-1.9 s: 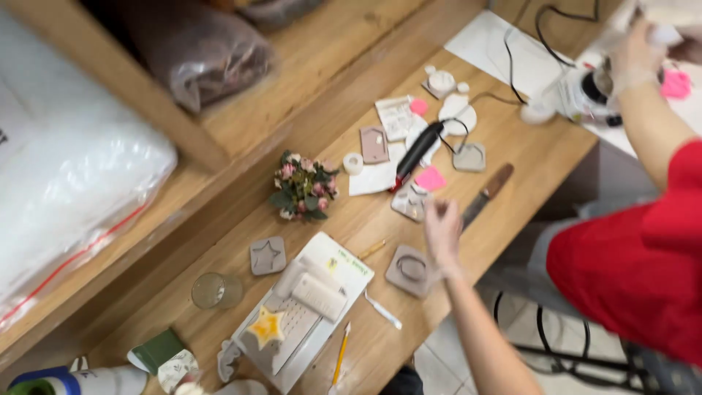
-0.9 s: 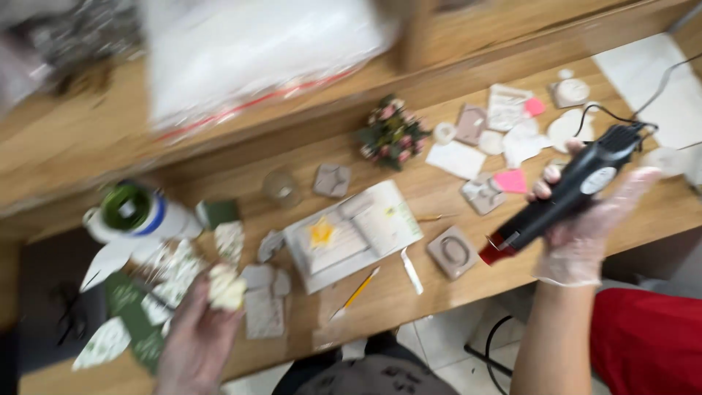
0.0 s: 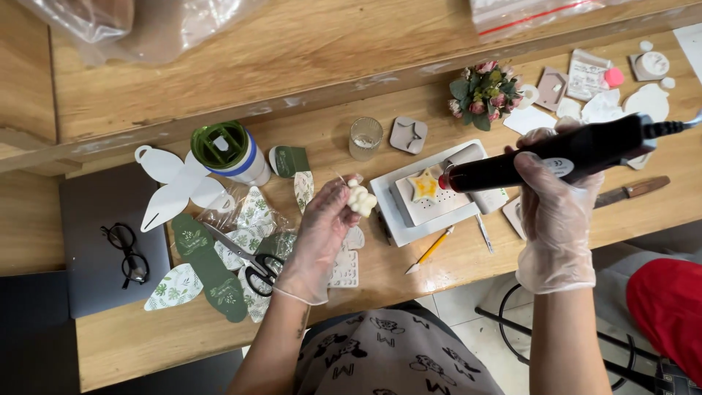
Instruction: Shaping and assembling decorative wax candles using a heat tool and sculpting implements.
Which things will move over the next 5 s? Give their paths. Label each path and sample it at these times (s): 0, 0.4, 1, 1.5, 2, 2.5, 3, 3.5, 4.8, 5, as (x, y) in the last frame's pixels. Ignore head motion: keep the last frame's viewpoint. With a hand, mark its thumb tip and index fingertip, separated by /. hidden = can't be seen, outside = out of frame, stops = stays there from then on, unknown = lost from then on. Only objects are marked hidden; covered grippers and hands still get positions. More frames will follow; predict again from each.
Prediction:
black heat gun with red nozzle: (548, 159) (526, 155) (589, 185) (508, 176) (520, 181) (582, 134) (530, 133) (524, 136) (667, 132) (692, 131)
white wax figurine candle: (360, 200) (342, 208) (374, 217) (469, 204) (469, 199) (346, 205) (333, 209) (329, 207) (317, 217) (318, 216)
left hand: (344, 192)/(353, 179) (327, 201)/(332, 187) (370, 202)/(379, 187) (482, 187)/(452, 173) (479, 180)/(454, 169) (344, 185)/(334, 169) (326, 193)/(320, 177) (321, 192)/(315, 175) (311, 205)/(309, 186) (313, 203)/(310, 184)
right hand: (522, 163)/(565, 125) (499, 161)/(535, 125) (556, 153)/(596, 136) (472, 155)/(510, 123) (484, 158)/(504, 144) (558, 118)/(589, 105) (497, 126)/(537, 108) (490, 126)/(531, 114) unknown

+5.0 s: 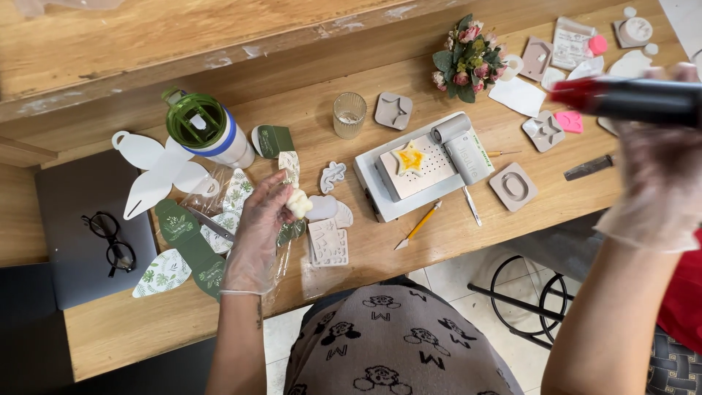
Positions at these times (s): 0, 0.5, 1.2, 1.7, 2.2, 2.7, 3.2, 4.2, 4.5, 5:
black heat gun with red nozzle: (647, 102) (506, 113) (599, 98) (515, 106) (512, 104) (597, 94) (559, 97) (634, 156) (647, 146) (625, 137)
white wax figurine candle: (297, 203) (303, 199) (300, 199) (305, 200) (305, 200) (303, 199) (322, 194) (434, 148) (435, 151) (423, 155)
left hand: (290, 190)/(288, 172) (290, 183)/(290, 172) (289, 184)/(290, 176) (294, 185)/(294, 176) (294, 184)/(295, 175) (295, 187)/(295, 176) (315, 186)/(315, 173) (415, 154)/(420, 139) (417, 160)/(420, 143) (409, 163)/(409, 142)
right hand: outside/(691, 76) (470, 123)/(499, 101) (611, 79)/(650, 72) (468, 116)/(501, 97) (465, 117)/(496, 101) (639, 75)/(643, 59) (515, 108)/(555, 83) (613, 157)/(628, 133) (619, 149)/(636, 125) (592, 143)/(600, 122)

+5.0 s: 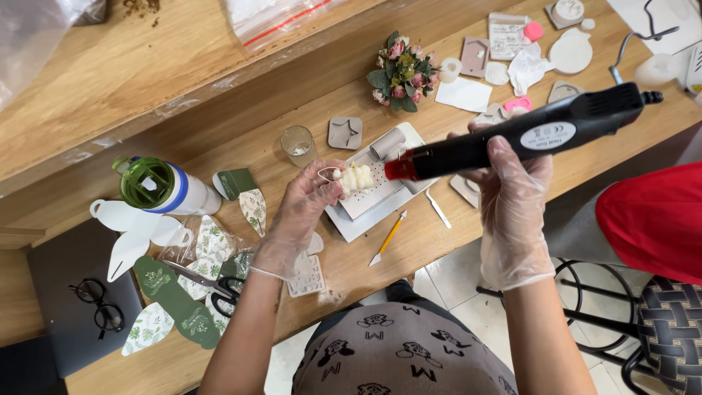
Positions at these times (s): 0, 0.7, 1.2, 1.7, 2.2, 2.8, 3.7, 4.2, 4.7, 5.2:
black heat gun with red nozzle: (518, 139) (568, 160) (583, 134) (528, 98) (522, 81) (463, 151) (463, 151) (463, 151) hidden hidden
white wax figurine candle: (355, 179) (338, 177) (321, 198) (320, 225) (344, 178) (343, 163) (359, 177) (354, 175) (356, 183) (357, 182)
grey JisuLife handheld fan: (393, 146) (393, 146) (393, 146) (393, 146) (393, 146) (416, 153) (405, 168) (401, 167) (403, 173) (397, 170)
left hand: (340, 190)/(342, 167) (332, 180)/(327, 159) (307, 208)/(303, 188) (310, 239)/(302, 218) (336, 188)/(332, 171) (327, 159)/(334, 145) (355, 173)/(362, 173) (351, 171)/(357, 171) (355, 178)/(360, 180) (356, 178)/(360, 180)
right hand: (497, 147)/(507, 123) (626, 128)/(576, 129) (647, 100)/(591, 106) (540, 62)/(525, 71) (518, 83)/(527, 69) (420, 170)/(433, 148) (405, 185)/(409, 160) (404, 177)/(408, 161) (411, 166)/(414, 156) (404, 173)/(409, 154)

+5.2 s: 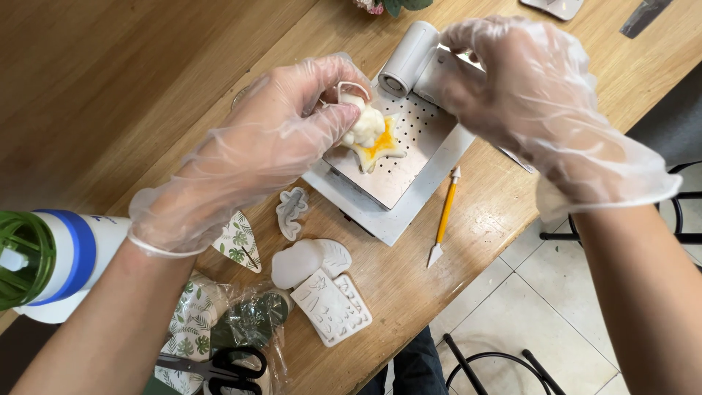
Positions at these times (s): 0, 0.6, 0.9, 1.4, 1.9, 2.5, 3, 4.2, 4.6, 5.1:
white wax figurine candle: (364, 122) (364, 124) (365, 123) (369, 123) (376, 105) (377, 110) (369, 112) stops
grey JisuLife handheld fan: (433, 72) (429, 69) (430, 69) (483, 82) stops
left hand: (359, 114)/(368, 116) (357, 116)/(370, 113) (355, 111)/(371, 107) (358, 102)/(373, 106) (381, 117)/(391, 90) (379, 116)/(392, 73) (367, 124)/(384, 89) (365, 124)/(384, 67) (367, 127)/(379, 95) (370, 119)/(378, 89)
right hand: (446, 78)/(443, 39) (436, 106)/(439, 50) (431, 107)/(436, 41) (394, 135)/(395, 99) (416, 96)/(427, 83) (626, 136)/(601, 141) (597, 157)/(584, 156) (588, 174)/(583, 164) (583, 172)/(571, 162) (584, 168)/(575, 160)

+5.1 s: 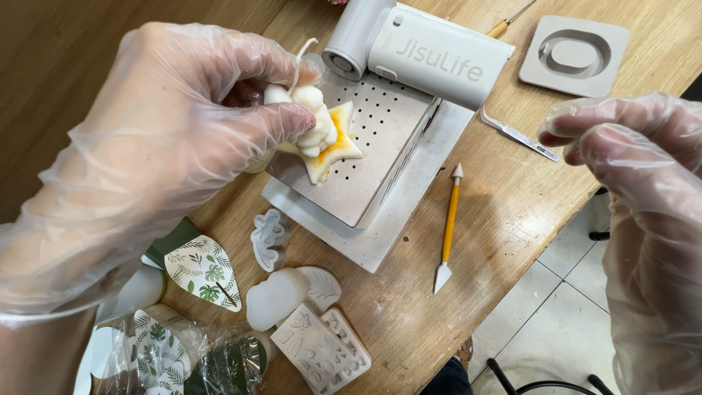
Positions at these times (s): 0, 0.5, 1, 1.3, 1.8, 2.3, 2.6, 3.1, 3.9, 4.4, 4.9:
white wax figurine candle: (304, 118) (301, 121) (300, 118) (302, 118) (302, 103) stops
grey JisuLife handheld fan: (421, 53) (421, 53) (421, 53) (421, 53) (421, 53) (421, 53) (421, 53) (421, 53) (421, 53) (408, 19) (411, 28)
left hand: (308, 120)/(313, 84) (301, 132)/(311, 100) (299, 128)/(310, 95) (301, 133)/(310, 86) (238, 86)/(248, 33) (226, 115)/(217, 48) (186, 181)/(172, 126) (250, 137)/(218, 59) (236, 278)/(213, 237) (145, 118)/(206, 68) (194, 38)/(299, 38)
right hand: (595, 140)/(582, 132) (594, 142)/(582, 133) (587, 138)/(584, 130) (510, 128)/(525, 88) (528, 130)/(539, 101) (541, 133)/(550, 101) (544, 144)/(552, 109) (547, 152)/(556, 116) (431, 69)/outside (428, 73)/outside (429, 83)/outside

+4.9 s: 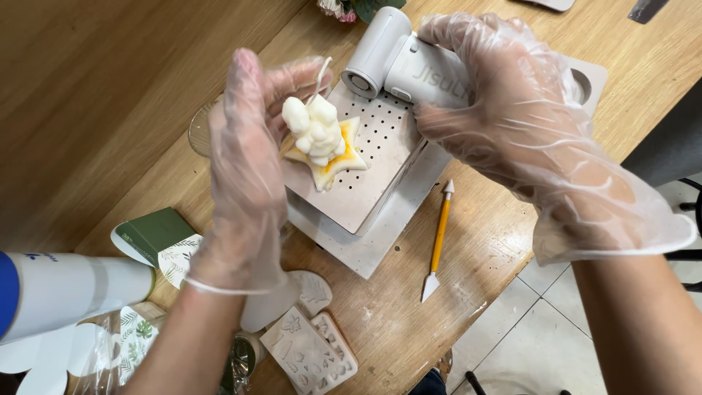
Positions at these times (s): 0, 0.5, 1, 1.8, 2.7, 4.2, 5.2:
grey JisuLife handheld fan: (417, 68) (421, 72) (421, 72) (421, 72) (398, 83) (401, 63) (419, 55)
yellow sculpting tool with white tips: (440, 238) (440, 238) (440, 238) (440, 238) (440, 238) (440, 238) (531, 214)
left hand: (237, 67)/(321, 70) (225, 115)/(303, 90) (221, 119)/(305, 98) (187, 95)/(267, 74) (208, 130)/(264, 95) (229, 138)/(281, 102) (239, 132)/(290, 102)
right hand: (432, 120)/(424, 41) (469, 68)/(459, 40) (544, 169)/(506, 128) (484, 219)/(453, 141) (421, 110)/(422, 10) (460, 100)/(421, 39) (523, 202)/(528, 214)

